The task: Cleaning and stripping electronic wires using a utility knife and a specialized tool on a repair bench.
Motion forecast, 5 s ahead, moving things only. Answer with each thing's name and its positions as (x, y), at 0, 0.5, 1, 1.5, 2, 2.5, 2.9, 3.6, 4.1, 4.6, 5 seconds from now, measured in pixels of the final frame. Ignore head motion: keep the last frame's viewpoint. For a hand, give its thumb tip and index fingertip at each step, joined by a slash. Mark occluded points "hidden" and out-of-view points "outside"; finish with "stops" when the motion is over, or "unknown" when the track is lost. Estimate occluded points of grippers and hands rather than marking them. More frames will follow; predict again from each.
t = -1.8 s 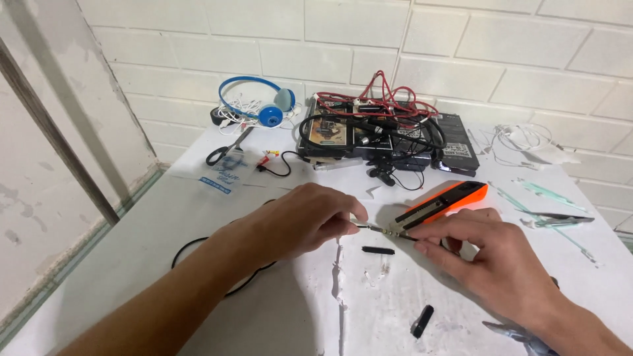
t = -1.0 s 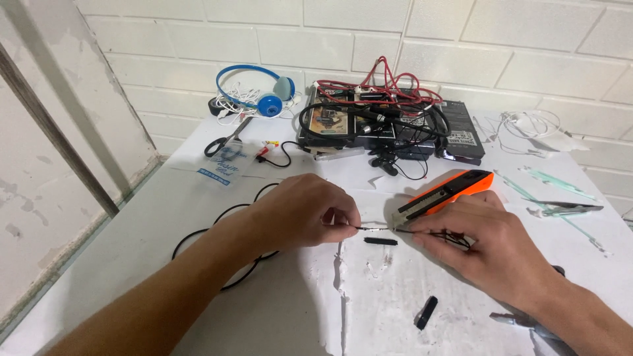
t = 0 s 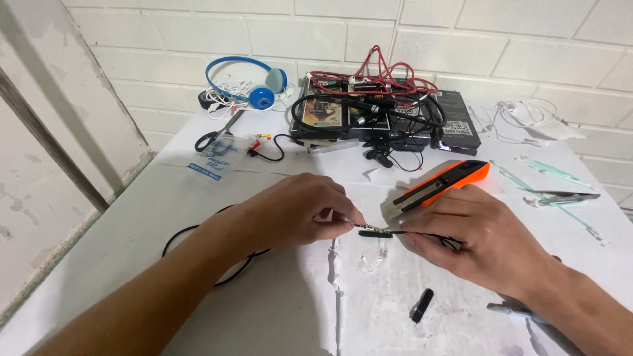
black wired earphones with inline circuit board: (375, 228) (376, 231) (385, 231) (386, 233) (387, 234) (390, 234) (390, 234) (392, 230) (390, 230) (391, 225) (391, 225)
black plastic remote casing base: (375, 234) (375, 234) (381, 234) (382, 234) (385, 235) (387, 235) (389, 234) (391, 231) (389, 231) (390, 225) (390, 226)
left hand: (347, 228)/(364, 230) (349, 233)/(365, 233) (351, 232)/(378, 232) (356, 234)/(378, 236) (355, 237)/(376, 241) (356, 232)/(375, 233) (372, 243)/(371, 245) (380, 232)/(380, 239) (376, 232)/(371, 242) (380, 232)/(378, 229) (381, 229)/(386, 232)
right hand: (407, 240)/(401, 230) (409, 242)/(404, 232) (411, 239)/(404, 232) (413, 237)/(408, 230) (414, 238)/(408, 232) (415, 242)/(410, 236) (413, 242)/(410, 236) (414, 236)/(409, 229) (412, 237)/(410, 233) (413, 234)/(400, 228) (420, 232)/(403, 226)

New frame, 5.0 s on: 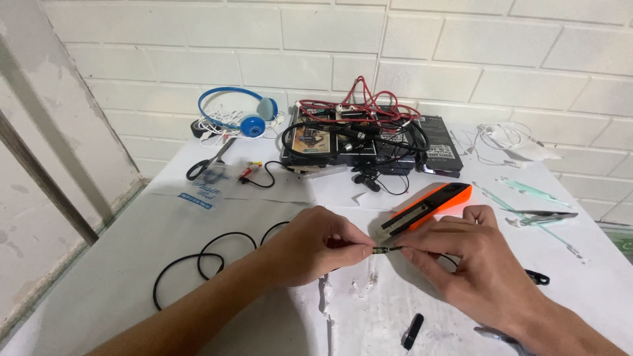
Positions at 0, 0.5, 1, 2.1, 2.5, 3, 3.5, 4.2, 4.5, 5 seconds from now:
black wired earphones with inline circuit board: (380, 249) (379, 246) (378, 248) (381, 250) (379, 250) (381, 254) (382, 250) (400, 248) (398, 257) (402, 258)
black plastic remote casing base: (379, 250) (378, 246) (378, 249) (380, 251) (379, 251) (381, 255) (382, 251) (399, 248) (397, 257) (401, 257)
left hand: (370, 254)/(375, 257) (371, 252)/(383, 248) (369, 251)/(381, 243) (370, 249)/(383, 246) (369, 249)/(382, 245) (370, 252)/(383, 248) (371, 249)/(378, 253) (391, 258)/(401, 224) (395, 267)/(405, 237) (395, 263)/(408, 220)
right hand: (408, 256)/(392, 250) (389, 264)/(384, 260) (402, 253)/(389, 255) (403, 258)/(390, 257) (401, 258)/(388, 258) (399, 264)/(393, 267) (411, 265)/(402, 272) (409, 256)/(398, 260) (407, 262)/(399, 269) (414, 252)/(404, 268)

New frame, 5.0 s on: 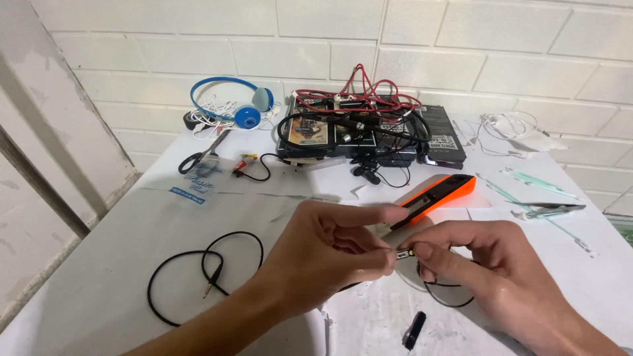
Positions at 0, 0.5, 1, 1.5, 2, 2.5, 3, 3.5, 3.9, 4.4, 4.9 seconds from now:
black wired earphones with inline circuit board: (404, 254) (402, 262) (392, 252) (395, 262) (398, 271) (399, 282) (400, 289) (398, 270) (401, 266) (398, 252) (405, 269)
black plastic remote casing base: (403, 253) (402, 261) (391, 252) (395, 262) (397, 271) (398, 282) (398, 276) (397, 270) (401, 266) stops
left hand: (395, 260)/(410, 214) (393, 264)/(405, 238) (386, 263)/(391, 256) (386, 270)/(391, 266) (390, 279)/(397, 277) (393, 290)/(399, 284) (395, 304)/(399, 301) (388, 275)/(393, 278) (391, 271)/(398, 277) (392, 261)/(393, 261) (401, 281)/(411, 243)
right hand: (415, 247)/(405, 264) (413, 261)/(400, 266) (411, 272)/(405, 254) (415, 269)/(406, 275) (408, 279)/(410, 285) (406, 285)/(401, 294) (402, 296)/(409, 308) (411, 279)/(408, 277) (409, 278)/(404, 270) (406, 263)/(400, 265) (413, 266)/(402, 286)

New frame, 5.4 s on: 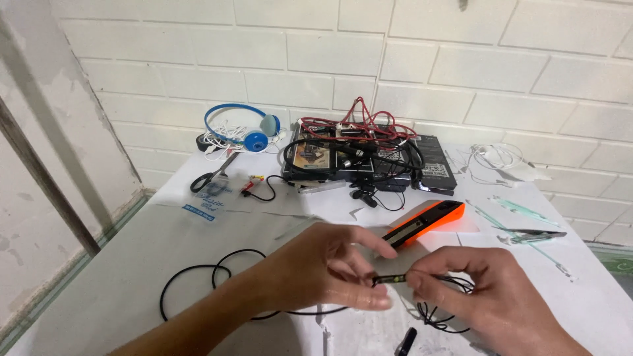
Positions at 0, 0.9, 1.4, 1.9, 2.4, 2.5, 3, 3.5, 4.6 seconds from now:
black plastic remote casing base: (390, 280) (401, 275) (401, 268) (396, 272) (396, 272) (395, 273) (398, 282) (391, 286) (391, 284)
left hand: (385, 310)/(394, 266) (379, 280)/(381, 285) (372, 276)/(371, 280) (396, 302)/(398, 267) (393, 283)/(389, 267) (395, 284)/(388, 274) (394, 291)/(390, 290) (389, 298)/(386, 298) (375, 285)/(373, 293)
right hand: (409, 279)/(409, 289) (426, 282)/(422, 281) (426, 272)/(423, 279) (416, 276)/(417, 286) (417, 276)/(418, 288) (416, 276)/(417, 288) (412, 287)/(414, 296) (399, 291)/(395, 301) (403, 285)/(403, 300)

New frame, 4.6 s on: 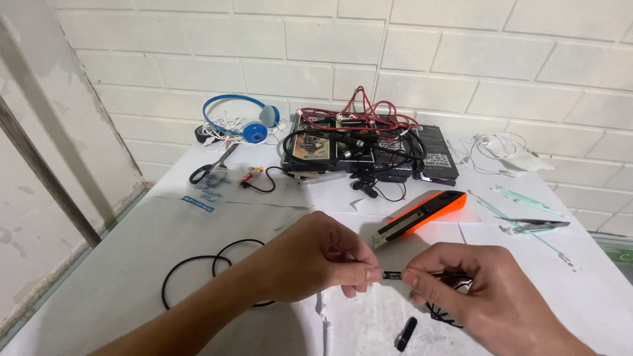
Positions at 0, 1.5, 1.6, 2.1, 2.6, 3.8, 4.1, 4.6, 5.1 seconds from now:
black wired earphones with inline circuit board: (393, 275) (395, 283) (399, 280) (401, 283) (402, 271) (404, 280) (405, 284) (409, 289) (409, 290)
black plastic remote casing base: (393, 275) (394, 283) (399, 281) (401, 283) (402, 271) (404, 281) (405, 285) (409, 290) (409, 290)
black plastic remote casing cover: (405, 334) (405, 334) (405, 334) (405, 334) (405, 334) (502, 324) (497, 310) (457, 305) (450, 258)
left hand: (376, 276)/(374, 285) (369, 286)/(378, 295) (371, 284)/(377, 295) (376, 286)/(381, 294) (375, 274)/(378, 282) (377, 285)/(380, 293) (377, 287)/(383, 294) (380, 292)/(383, 301) (381, 292)/(385, 300)
right hand: (404, 276)/(405, 292) (408, 280)/(410, 304) (422, 259)/(404, 278) (412, 279)/(403, 285) (453, 346)/(449, 352) (520, 336)/(513, 320) (512, 333)/(518, 334) (478, 323)/(463, 297) (467, 278)/(467, 249)

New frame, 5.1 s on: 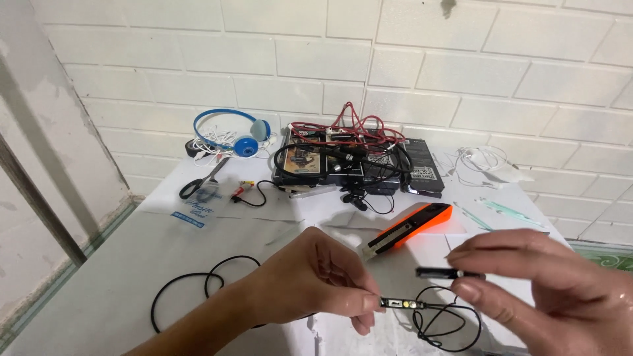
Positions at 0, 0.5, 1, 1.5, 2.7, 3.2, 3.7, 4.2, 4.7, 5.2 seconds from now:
black wired earphones with inline circuit board: (401, 304) (402, 301) (399, 303) (401, 303) (399, 295) (408, 303) (428, 317) (431, 318) (415, 309) (408, 299)
black plastic remote casing base: (401, 304) (401, 304) (399, 306) (401, 304) (399, 298) (408, 305) (426, 319) (429, 320) (414, 311) (408, 301)
black plastic remote casing cover: (438, 273) (406, 300) (401, 302) (420, 296) (401, 294) (411, 302) (434, 315) (439, 317) (417, 308) (411, 298)
left hand: (374, 306)/(377, 314) (373, 304)/(377, 308) (374, 303)/(378, 311) (376, 306)/(379, 312) (380, 289)/(387, 305) (395, 309)/(385, 311) (406, 321)/(400, 304) (403, 318)/(399, 309) (412, 322)/(410, 309) (398, 304)/(395, 312)
right hand: (455, 290)/(455, 262) (423, 314)/(426, 288) (413, 322)/(415, 294) (431, 316)/(434, 285) (420, 314)/(421, 288) (426, 318)/(425, 298) (439, 333)/(437, 304) (446, 329)/(435, 315) (420, 323)/(414, 318) (432, 310)/(423, 296)

